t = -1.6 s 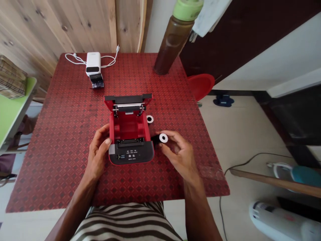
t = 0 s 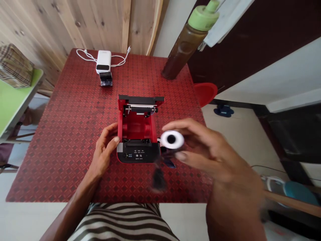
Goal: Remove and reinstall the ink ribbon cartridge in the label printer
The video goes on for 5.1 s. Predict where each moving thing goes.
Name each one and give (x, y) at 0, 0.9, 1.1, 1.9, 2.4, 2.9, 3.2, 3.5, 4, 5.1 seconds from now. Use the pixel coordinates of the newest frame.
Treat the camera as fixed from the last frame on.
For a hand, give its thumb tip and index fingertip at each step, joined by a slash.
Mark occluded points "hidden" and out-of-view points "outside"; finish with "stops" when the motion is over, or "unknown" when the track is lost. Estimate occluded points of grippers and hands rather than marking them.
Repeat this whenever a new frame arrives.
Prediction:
black ribbon roll with white core: (171, 142) (134, 131) (133, 131) (136, 133) stops
left hand: (118, 136)/(119, 125) (119, 136)/(120, 126) (119, 136)/(120, 127) (109, 110)/(113, 106) (125, 104)/(121, 102) (126, 135)/(118, 117) (126, 135)/(121, 119) (127, 134)/(122, 120) (122, 143)/(119, 130) (118, 141)/(118, 130)
right hand: (171, 150)/(163, 134) (137, 127)/(133, 131) (141, 127)/(130, 129) (139, 139)/(133, 143) (137, 159)/(130, 151) (140, 156)/(135, 150) (151, 150)/(151, 137) (150, 153)/(150, 136) (149, 160)/(165, 141) (153, 135)/(143, 130)

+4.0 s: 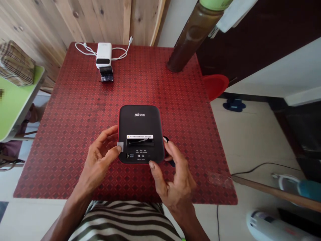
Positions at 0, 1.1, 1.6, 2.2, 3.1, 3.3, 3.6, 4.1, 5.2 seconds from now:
black ribbon roll with white core: (166, 141) (166, 141) (166, 141) (166, 141) (166, 141) (166, 141) (166, 141) (166, 141) (138, 129)
black ribbon roll with white core: (137, 133) (137, 133) (134, 127) (133, 127) (165, 122) (197, 107) (169, 115) (162, 120) (162, 120)
left hand: (123, 143)/(120, 129) (118, 140)/(120, 128) (111, 136)/(121, 131) (109, 137)/(120, 131) (112, 137)/(119, 131) (112, 136)/(118, 131) (113, 137)/(119, 130) (114, 137)/(119, 130) (116, 138)/(120, 131)
right hand: (152, 161)/(170, 141) (156, 135)/(145, 129) (143, 128)/(139, 127) (137, 122)/(130, 122) (161, 127)/(163, 120) (189, 107)/(199, 108) (162, 117)/(170, 116) (166, 131)/(164, 123) (143, 131)/(135, 133)

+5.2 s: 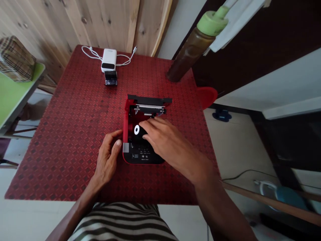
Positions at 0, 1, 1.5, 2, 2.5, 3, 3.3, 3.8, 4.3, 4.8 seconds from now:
left hand: (120, 138)/(123, 132) (120, 138)/(123, 133) (120, 138)/(123, 133) (116, 92)/(127, 98) (131, 129)/(123, 112) (132, 135)/(127, 119) (132, 134)/(127, 119) (127, 143)/(123, 128) stops
right hand: (147, 133)/(139, 135) (144, 141)/(140, 146) (147, 134)/(144, 142) (156, 147)/(145, 146) (154, 160)/(143, 153) (156, 153)/(156, 137) (157, 154)/(156, 139) (163, 162)/(163, 150) (159, 164)/(163, 152) (165, 160)/(166, 149)

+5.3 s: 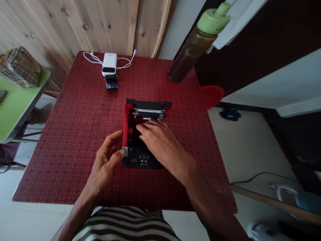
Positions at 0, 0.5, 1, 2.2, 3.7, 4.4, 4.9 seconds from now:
black ribbon roll with white core: (137, 136) (138, 132) (180, 138) (169, 144) stops
black ribbon roll with white core: (165, 125) (165, 125) (165, 125) (165, 125) (140, 134) stops
right hand: (141, 132)/(136, 134) (141, 133)/(136, 134) (173, 143)/(178, 133) (166, 132)/(163, 124) (143, 135)/(138, 134) (142, 132)/(133, 130) (149, 143)/(144, 154)

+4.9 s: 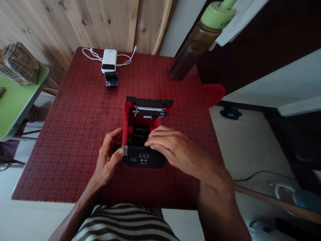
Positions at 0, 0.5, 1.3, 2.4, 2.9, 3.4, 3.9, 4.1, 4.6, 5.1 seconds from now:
black ribbon roll with white core: (141, 133) (140, 133) (142, 136) (142, 136) (142, 136) (142, 136) (142, 136) (142, 136) (138, 133) (156, 134)
left hand: (124, 146)/(123, 130) (125, 146)/(124, 130) (122, 87)/(126, 102) (131, 136)/(128, 118) (126, 146)/(124, 130) (127, 144)/(125, 129) (126, 146)/(124, 129) (123, 144)/(124, 130) stops
right hand: (149, 142)/(144, 153) (147, 140)/(145, 151) (156, 152)/(145, 153) (158, 153)/(155, 142) (163, 167)/(168, 151) (159, 166)/(174, 151) (171, 157)/(176, 144) (154, 136)/(140, 135) (141, 130)/(135, 131) (155, 138)/(150, 133)

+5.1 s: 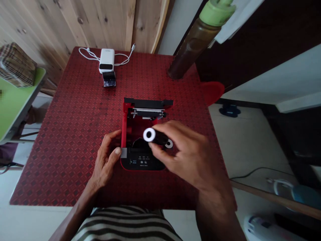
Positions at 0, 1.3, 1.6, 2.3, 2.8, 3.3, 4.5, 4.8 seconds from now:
black ribbon roll with white core: (169, 143) (169, 143) (172, 144) (143, 137) (136, 132) (137, 133) (144, 139) (144, 139)
black ribbon roll with white core: (154, 136) (165, 123) stops
right hand: (154, 139)/(149, 135) (174, 149)/(171, 140) (165, 146)/(167, 141) (149, 139)/(139, 139) (142, 132)/(132, 130) (143, 130)/(130, 130) (151, 155)/(140, 156) (156, 157)/(144, 156)

